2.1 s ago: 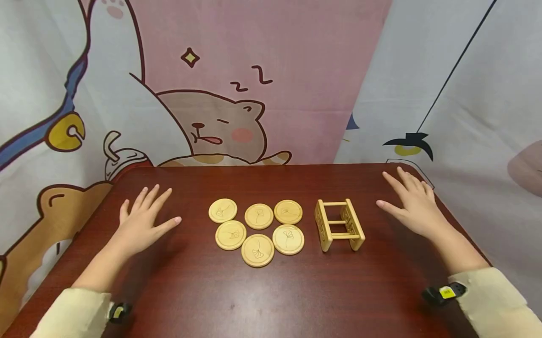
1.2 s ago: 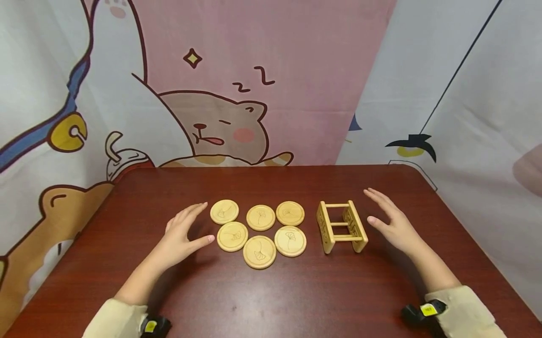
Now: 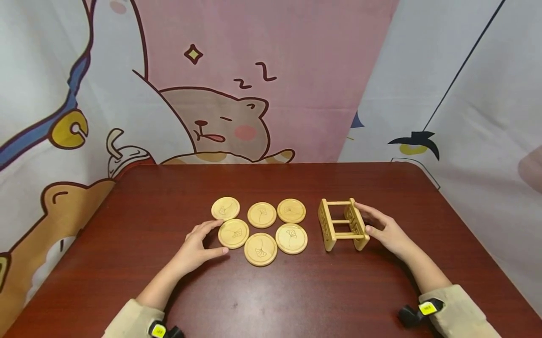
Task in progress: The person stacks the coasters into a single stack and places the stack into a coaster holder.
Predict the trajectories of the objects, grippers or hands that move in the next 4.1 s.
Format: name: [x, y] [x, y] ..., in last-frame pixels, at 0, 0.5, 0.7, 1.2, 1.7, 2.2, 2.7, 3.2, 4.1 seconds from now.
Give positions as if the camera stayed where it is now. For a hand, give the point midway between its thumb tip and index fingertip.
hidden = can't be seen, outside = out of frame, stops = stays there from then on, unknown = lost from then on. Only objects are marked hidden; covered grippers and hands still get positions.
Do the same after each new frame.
round wooden coaster: [234, 233] [233, 234] [234, 234] [234, 233] [233, 234] [239, 230] [238, 231] [237, 230] [249, 238]
left hand: [232, 237] [235, 237] [235, 237] [237, 236] [237, 236] [242, 234] [245, 232] [243, 231] [254, 239]

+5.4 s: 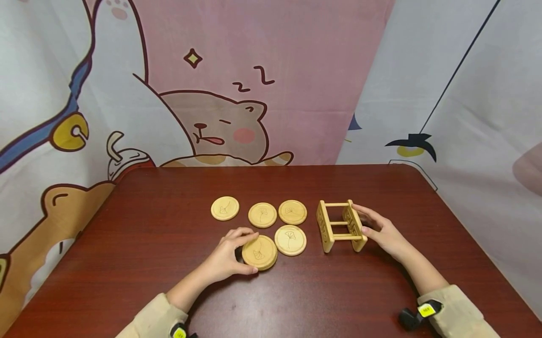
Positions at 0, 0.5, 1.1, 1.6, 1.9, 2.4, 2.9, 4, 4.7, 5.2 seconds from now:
left hand: [264, 253] [265, 254] [266, 254] [256, 239] [246, 227] [232, 212] [228, 206] [232, 209] [233, 209] [238, 213]

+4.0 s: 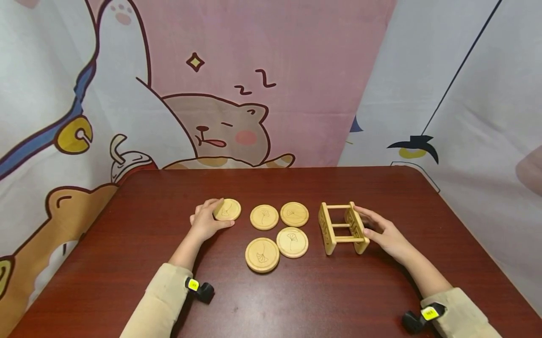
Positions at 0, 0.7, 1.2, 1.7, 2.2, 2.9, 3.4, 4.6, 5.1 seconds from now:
round wooden coaster: [227, 210] [227, 210] [233, 214] [239, 222] [246, 233] [254, 244] [259, 251] [262, 253] [264, 256]
left hand: [234, 211] [235, 211] [240, 215] [246, 224] [254, 236] [262, 247] [267, 253] [269, 256] [276, 245]

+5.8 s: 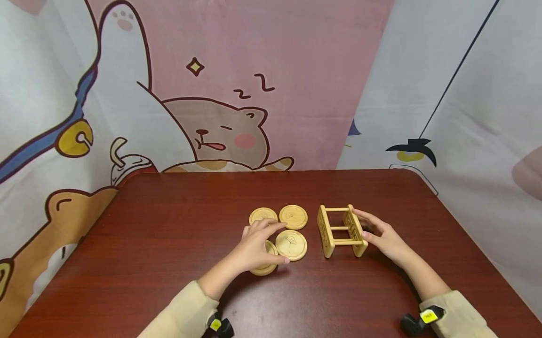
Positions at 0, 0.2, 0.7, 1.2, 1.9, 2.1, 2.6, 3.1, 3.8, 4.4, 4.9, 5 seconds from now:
pale round wooden coaster: [291, 245] [291, 245] [291, 245] [291, 246] [292, 246] [292, 246] [296, 242] [295, 241] [279, 241] [264, 244] [261, 252] [260, 253]
left hand: [294, 243] [297, 243] [301, 246] [302, 248] [302, 248] [303, 249] [305, 245] [305, 243] [289, 243] [275, 246] [271, 256] [271, 257]

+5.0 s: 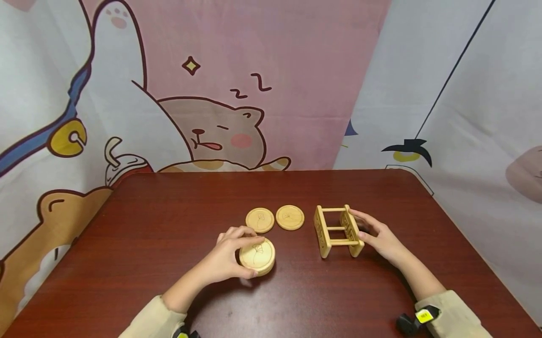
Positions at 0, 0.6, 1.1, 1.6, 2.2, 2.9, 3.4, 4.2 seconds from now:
left hand: [267, 257] [267, 260] [266, 260] [258, 237] [255, 221] [262, 220] stops

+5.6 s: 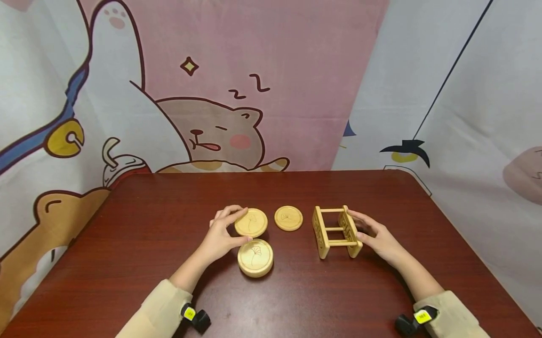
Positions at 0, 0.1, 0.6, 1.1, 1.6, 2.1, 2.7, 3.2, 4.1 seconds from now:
round wooden coaster: [251, 223] [251, 224] [253, 234] [254, 244] [254, 251] stops
left hand: [255, 225] [255, 226] [258, 236] [259, 248] [259, 254] [260, 256] [260, 258] [263, 249] [300, 234]

